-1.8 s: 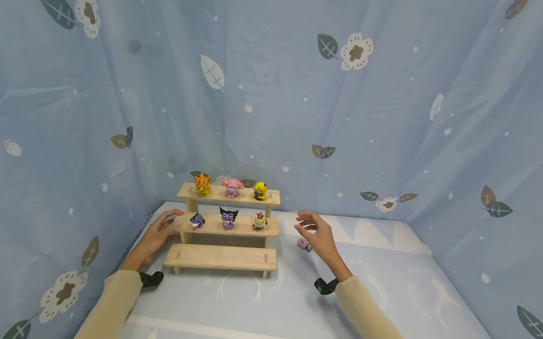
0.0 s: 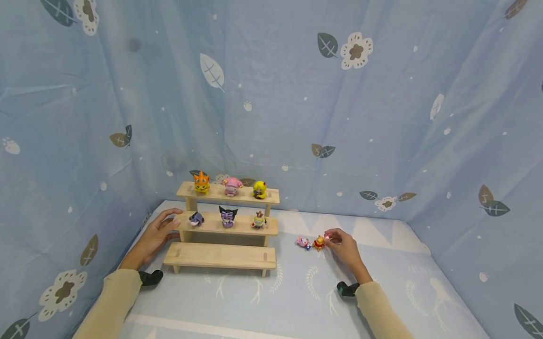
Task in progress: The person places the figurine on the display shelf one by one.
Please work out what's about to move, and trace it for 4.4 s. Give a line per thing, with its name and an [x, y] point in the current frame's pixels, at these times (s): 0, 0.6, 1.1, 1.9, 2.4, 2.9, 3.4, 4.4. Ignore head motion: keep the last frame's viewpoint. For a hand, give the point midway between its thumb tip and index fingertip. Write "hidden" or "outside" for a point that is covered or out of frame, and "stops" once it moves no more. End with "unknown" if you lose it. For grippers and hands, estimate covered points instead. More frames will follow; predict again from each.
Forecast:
pink Piglet figurine: [327, 237] [330, 234] [329, 228] [311, 229] [298, 232] [284, 234] [273, 239] [252, 243]
right hand: [324, 239] [326, 234] [325, 228] [306, 228] [293, 230] [279, 234] [267, 238] [246, 243]

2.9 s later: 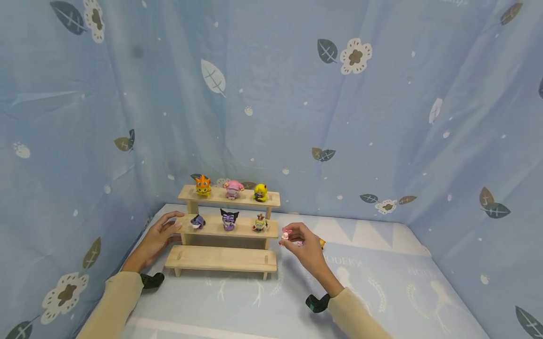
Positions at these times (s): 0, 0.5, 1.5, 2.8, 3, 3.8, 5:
pink Piglet figurine: [285, 236] [274, 241] [253, 245] [211, 252] [205, 252] [194, 253] [194, 255]
right hand: [280, 236] [268, 241] [247, 246] [206, 252] [200, 253] [190, 254] [234, 248]

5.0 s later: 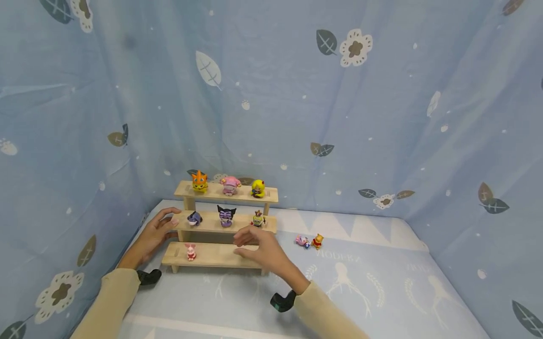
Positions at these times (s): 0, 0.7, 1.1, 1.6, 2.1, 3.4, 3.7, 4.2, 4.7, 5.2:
Winnie the Pooh figurine: [317, 241] [317, 241] [317, 241] [317, 241] [317, 241] [321, 233] [320, 231] [314, 232] [302, 234] [292, 236]
right hand: [231, 245] [294, 230] [314, 228] [319, 233] [314, 239] [317, 232] [316, 231] [309, 232] [298, 234] [287, 236]

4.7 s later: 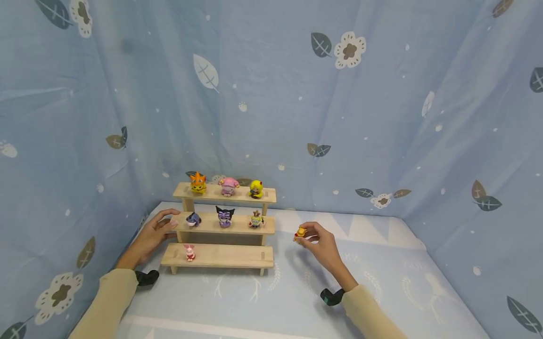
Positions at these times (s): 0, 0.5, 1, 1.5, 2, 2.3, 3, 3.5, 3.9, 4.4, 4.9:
Winnie the Pooh figurine: [300, 234] [290, 235] [276, 237] [257, 241] [249, 245] [243, 246] [228, 249] [223, 250] stops
right hand: [296, 234] [285, 235] [271, 238] [253, 241] [245, 245] [238, 247] [223, 249] [217, 251] [217, 252] [220, 250] [241, 244]

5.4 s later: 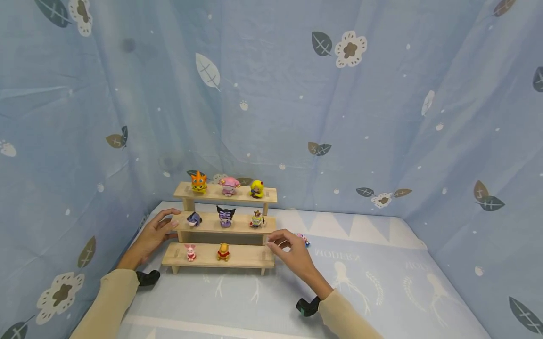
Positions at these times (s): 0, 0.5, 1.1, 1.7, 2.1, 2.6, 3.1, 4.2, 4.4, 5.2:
pink and blue figurine: [304, 240] [304, 240] [304, 240] [304, 240] [300, 239] [299, 242] [304, 234] [293, 238] [291, 238] [279, 242]
right hand: [266, 241] [291, 234] [305, 231] [302, 232] [297, 234] [295, 242] [300, 235] [290, 238] [287, 238] [275, 242]

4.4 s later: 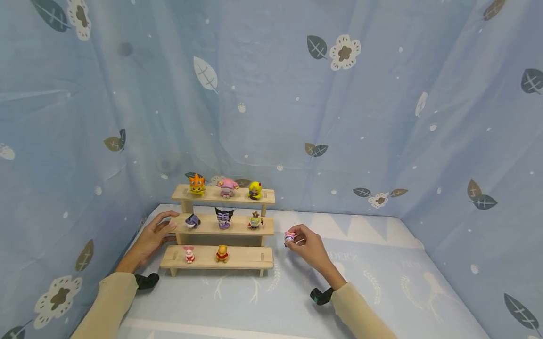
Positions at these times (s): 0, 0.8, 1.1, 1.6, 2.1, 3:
pink and blue figurine: [289, 238] [278, 242] [273, 244] [262, 249] [253, 251] [251, 253]
right hand: [285, 239] [273, 243] [268, 245] [258, 249] [249, 252] [247, 255]

